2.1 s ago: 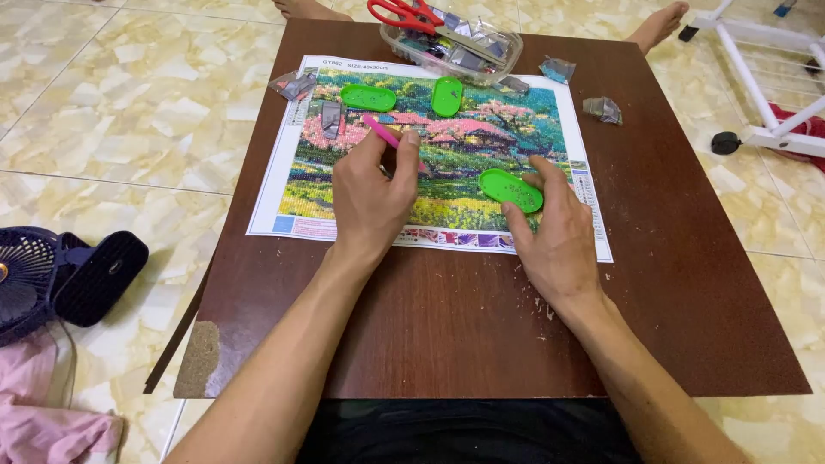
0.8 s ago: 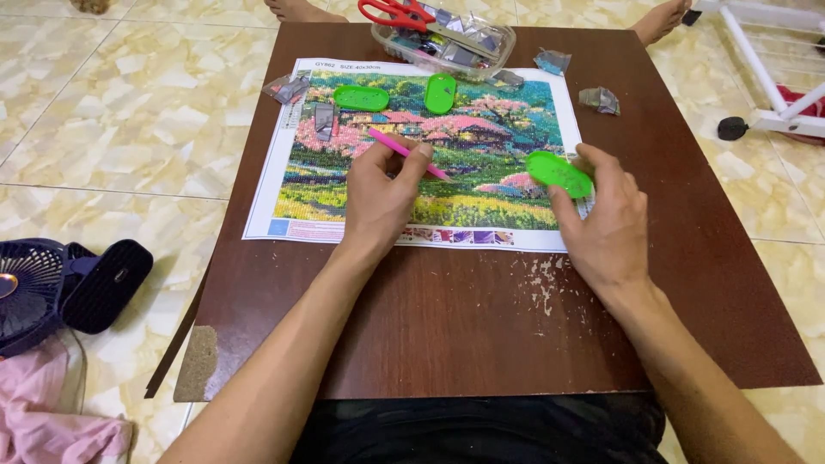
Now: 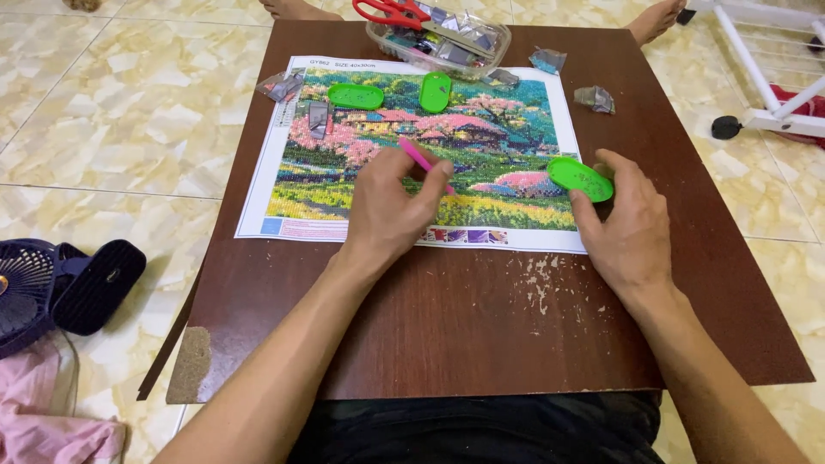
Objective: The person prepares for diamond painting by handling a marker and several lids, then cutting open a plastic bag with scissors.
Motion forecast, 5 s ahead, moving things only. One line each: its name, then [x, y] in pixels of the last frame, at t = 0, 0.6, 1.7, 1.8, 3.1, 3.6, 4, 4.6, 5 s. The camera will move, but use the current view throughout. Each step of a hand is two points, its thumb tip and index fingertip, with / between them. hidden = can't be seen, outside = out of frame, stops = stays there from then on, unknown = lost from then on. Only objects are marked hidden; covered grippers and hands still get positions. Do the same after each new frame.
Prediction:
pink diamond painting pen: [425, 164] [442, 178] [436, 172] [434, 170] [430, 166] stops
green oval tray: [580, 179] [576, 180] [575, 178] [573, 179] [556, 191] [565, 181] [580, 175] stops
left hand: [448, 165]/[441, 179] [465, 184]/[457, 201] [457, 173]/[451, 189] [456, 171]/[448, 184] [449, 169]/[449, 178] stops
right hand: [577, 194]/[599, 154] [572, 197]/[599, 153] [571, 195]/[596, 153] [570, 196]/[593, 154] [562, 213]/[573, 164] [568, 204]/[589, 160] [578, 198]/[604, 155] stops

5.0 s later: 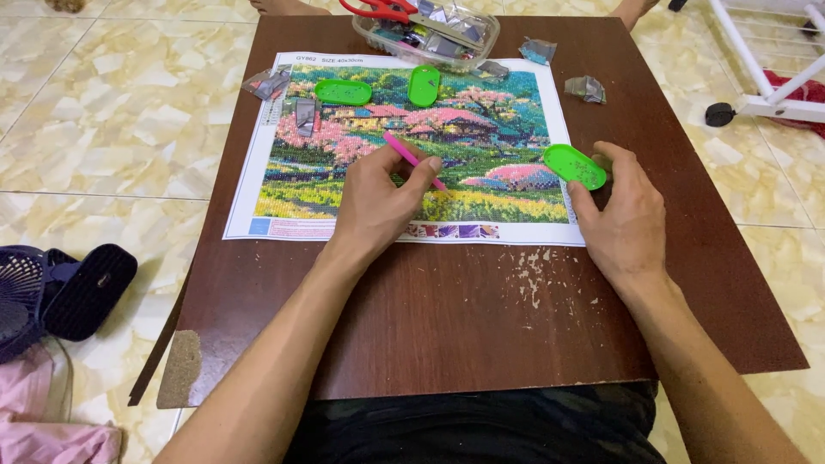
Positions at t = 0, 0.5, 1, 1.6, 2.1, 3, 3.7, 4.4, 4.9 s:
pink diamond painting pen: [415, 161] [415, 162] [413, 161] [371, 139] [387, 147] [398, 152] [399, 153] [397, 126] [444, 140]
green oval tray: [575, 166] [576, 165] [579, 165] [522, 155] [478, 145] stops
left hand: [433, 162]/[436, 171] [432, 164]/[435, 171] [432, 163]/[432, 171] [386, 126]/[398, 146] [401, 138]/[406, 151] [415, 151]/[419, 160] [417, 151]/[419, 161] [421, 124]/[420, 135] [461, 139]/[457, 157]
right hand: [573, 187]/[599, 145] [573, 190]/[600, 146] [576, 189]/[603, 145] [526, 172]/[544, 126] [488, 163]/[493, 119] [495, 174]/[487, 165] [479, 179]/[473, 185] [492, 196]/[477, 185] [493, 200]/[478, 190]

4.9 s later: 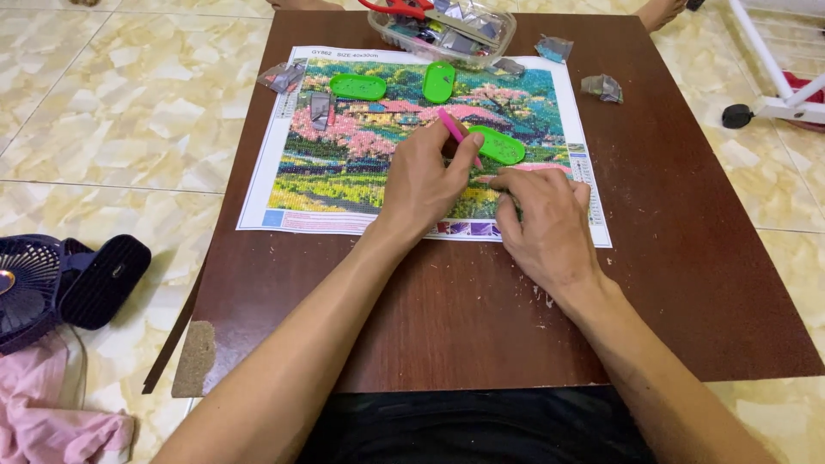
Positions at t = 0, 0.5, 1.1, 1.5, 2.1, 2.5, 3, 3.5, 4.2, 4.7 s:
pink diamond painting pen: [459, 137] [459, 137] [457, 138] [459, 139] [416, 120] [379, 102] [291, 133] [329, 146] [350, 136] [310, 121]
diamond painting canvas: [424, 142] [424, 142] [424, 142] [424, 142] [424, 142] [424, 142] [421, 144] [464, 172] [478, 177] [480, 176]
left hand: [476, 136]/[471, 154] [474, 137]/[471, 154] [471, 136]/[468, 153] [474, 134]/[471, 153] [427, 110]/[434, 124] [387, 89]/[400, 103] [299, 115]/[312, 131] [340, 133]/[350, 146] [365, 127]/[376, 144] [319, 104]/[331, 118]
right hand: [505, 198]/[491, 188] [505, 197]/[492, 189] [504, 196]/[492, 188] [503, 197]/[492, 187] [485, 186]/[484, 180] [483, 180]/[485, 185] [465, 189]/[467, 190] [519, 225]/[513, 220] [535, 228]/[528, 226] [536, 227]/[529, 225]

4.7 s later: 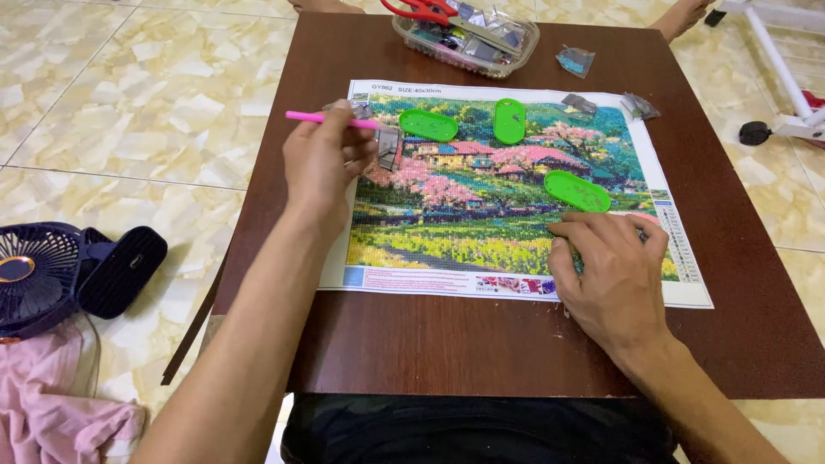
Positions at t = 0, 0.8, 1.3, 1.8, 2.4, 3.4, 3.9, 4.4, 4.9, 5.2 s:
pink diamond painting pen: [338, 121] [353, 115] [352, 107] [365, 170] [394, 205] [330, 169] [278, 135] [281, 137] [261, 141] [254, 148]
small rectangular bag of dark beads: [388, 147] [391, 146] [389, 131] stops
left hand: [348, 104]/[357, 119] [360, 100]/[366, 115] [361, 94]/[367, 111] [369, 172]/[385, 169] [408, 216]/[420, 183] [315, 148]/[316, 135] [290, 121]/[301, 119] [289, 173]/[300, 148] [282, 145]/[306, 144] [235, 129]/[285, 146]
right hand: [558, 235]/[550, 233] [556, 234]/[548, 231] [556, 235]/[549, 231] [555, 235]/[549, 231] [556, 235]/[549, 229] [554, 230]/[551, 223] [555, 232]/[559, 222] [552, 236]/[555, 225] [553, 237]/[556, 224] [571, 208]/[610, 162]

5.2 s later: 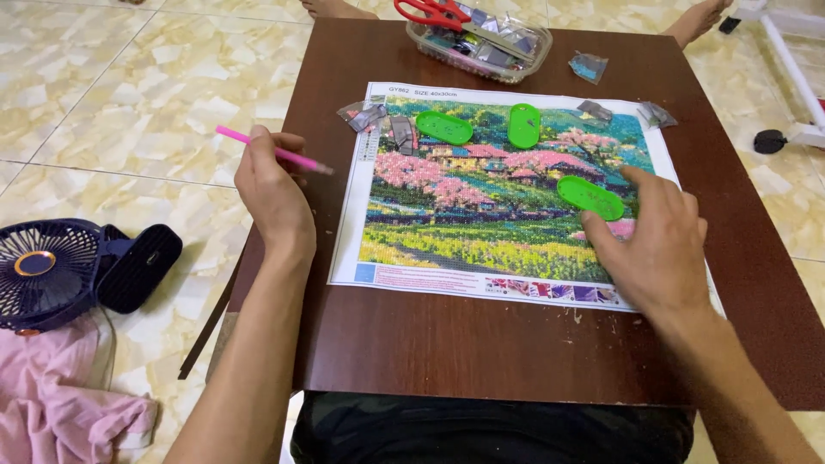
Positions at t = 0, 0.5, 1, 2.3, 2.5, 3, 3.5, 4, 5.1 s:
pink diamond painting pen: [273, 151] [276, 150] [277, 149] [383, 168] [384, 169] [382, 168] [336, 156] [341, 166] [332, 164]
green oval tray: [590, 197] [579, 199] [506, 191] [438, 201] stops
left hand: [256, 132]/[303, 149] [261, 130]/[310, 154] [266, 128]/[310, 153] [396, 163]/[397, 183] [394, 162]/[395, 186] [395, 157]/[399, 187] [347, 143]/[354, 175] [353, 159]/[356, 191] [340, 157]/[349, 193]
right hand: [584, 213]/[624, 168] [566, 212]/[583, 170] [500, 206]/[510, 162] [438, 219]/[444, 177] stops

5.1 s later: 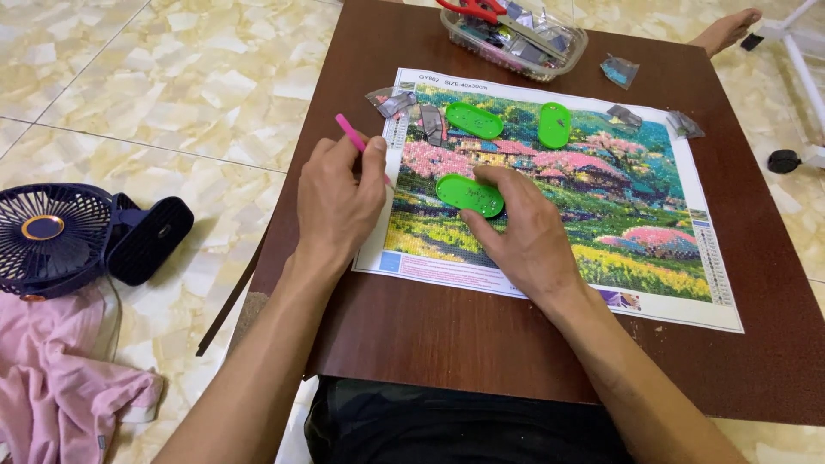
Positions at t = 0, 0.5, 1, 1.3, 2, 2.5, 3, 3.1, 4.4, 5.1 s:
pink diamond painting pen: [363, 148] [374, 153] [372, 153] [372, 151] [369, 152] [383, 155] [378, 153] stops
left hand: [373, 142]/[377, 179] [386, 145]/[385, 181] [383, 144]/[386, 180] [382, 148]/[382, 181] [380, 143]/[384, 178] [395, 151]/[385, 180] [391, 148]/[383, 177] stops

